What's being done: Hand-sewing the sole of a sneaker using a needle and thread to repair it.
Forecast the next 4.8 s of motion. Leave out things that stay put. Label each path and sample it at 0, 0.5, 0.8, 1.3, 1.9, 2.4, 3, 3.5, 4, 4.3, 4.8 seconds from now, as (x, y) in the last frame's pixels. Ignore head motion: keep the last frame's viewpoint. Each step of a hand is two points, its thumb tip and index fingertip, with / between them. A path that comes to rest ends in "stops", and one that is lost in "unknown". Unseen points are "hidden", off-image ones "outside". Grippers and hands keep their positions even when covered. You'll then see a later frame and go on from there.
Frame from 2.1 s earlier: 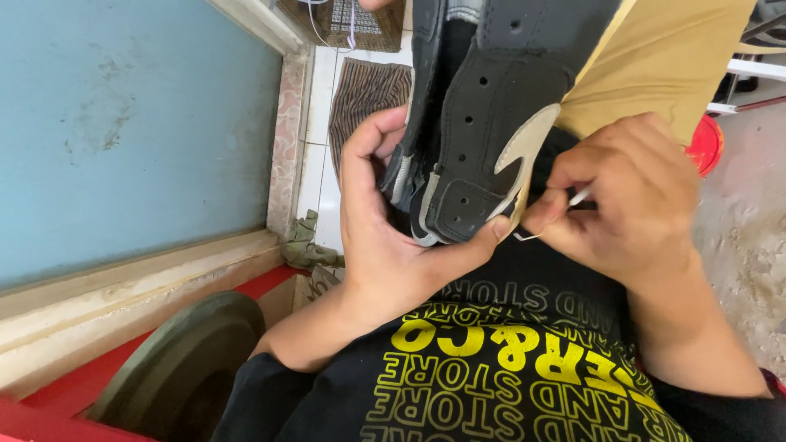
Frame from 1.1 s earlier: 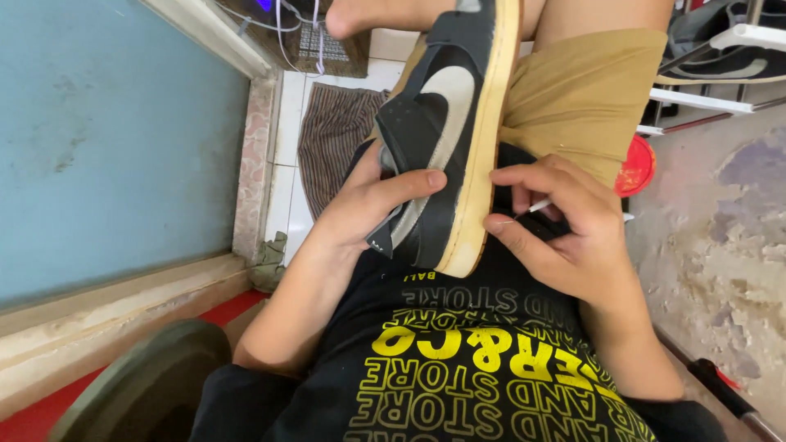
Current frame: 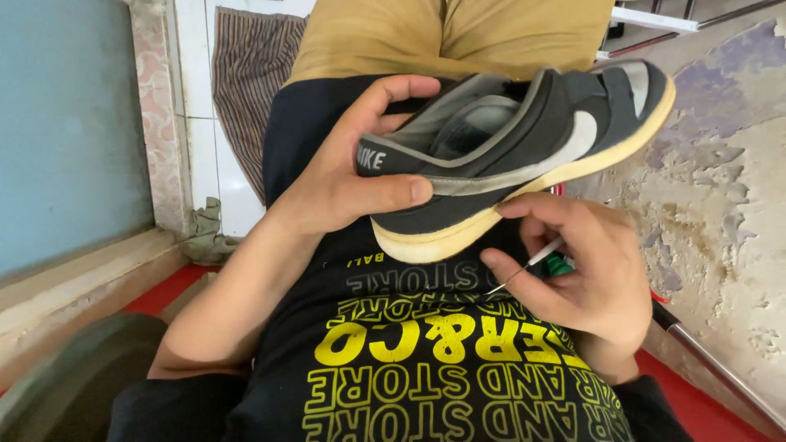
black and grey Nike sneaker: (516, 153) (510, 150) (509, 145) (529, 142) (538, 146) stops
white-handled hooked needle tool: (536, 259) (512, 273) (518, 205) (494, 189) stops
left hand: (431, 191)/(440, 90) (452, 177)/(449, 96) (436, 147)/(440, 87) (425, 127)/(437, 83) (421, 129)/(434, 88) (422, 131)/(435, 89) (421, 130)/(435, 88) (422, 128)/(436, 88) (420, 127)/(434, 89) stops
right hand: (490, 252)/(510, 215) (468, 283)/(463, 220) (538, 213)/(533, 213) (515, 198)/(507, 191) (512, 200)/(503, 191) (508, 205)/(497, 195) (512, 200)/(503, 192) stops

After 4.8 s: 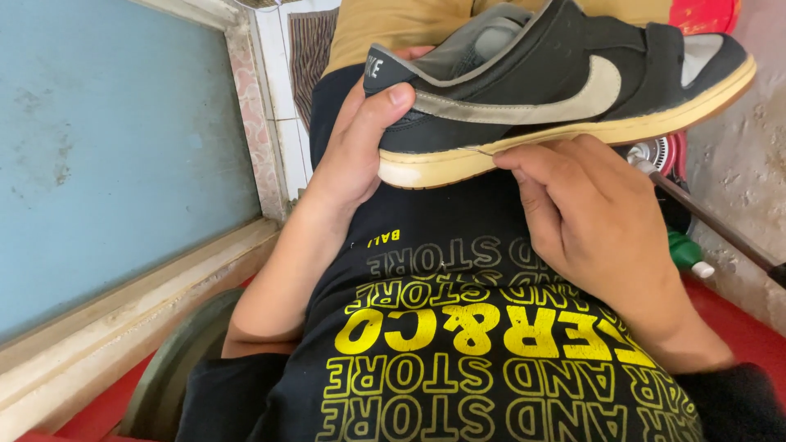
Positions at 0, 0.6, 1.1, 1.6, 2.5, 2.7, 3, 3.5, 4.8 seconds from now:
white-handled hooked needle tool: (494, 156) (490, 159) (496, 156) (498, 150) (509, 149) (493, 154) (491, 155) (494, 157) (508, 150)
right hand: (523, 169)/(506, 156) (509, 170)/(499, 160) (519, 163)/(506, 156) (530, 154)/(509, 151) (538, 152)/(517, 152) (520, 158)/(505, 156) (524, 157)/(504, 156) (533, 155)/(506, 159) (543, 148)/(519, 152)

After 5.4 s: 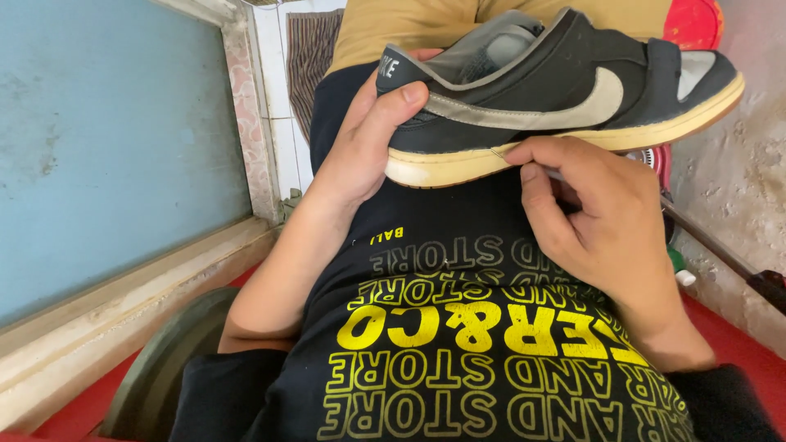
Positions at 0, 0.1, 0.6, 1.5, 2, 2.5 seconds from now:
white-handled hooked needle tool: (516, 162) (516, 162) (513, 153) (509, 192) (511, 152) (512, 162)
right hand: (534, 168)/(515, 160) (532, 168)/(516, 161) (542, 157)/(523, 156) (513, 188)/(498, 184) (538, 158)/(518, 155) (532, 170)/(514, 160)

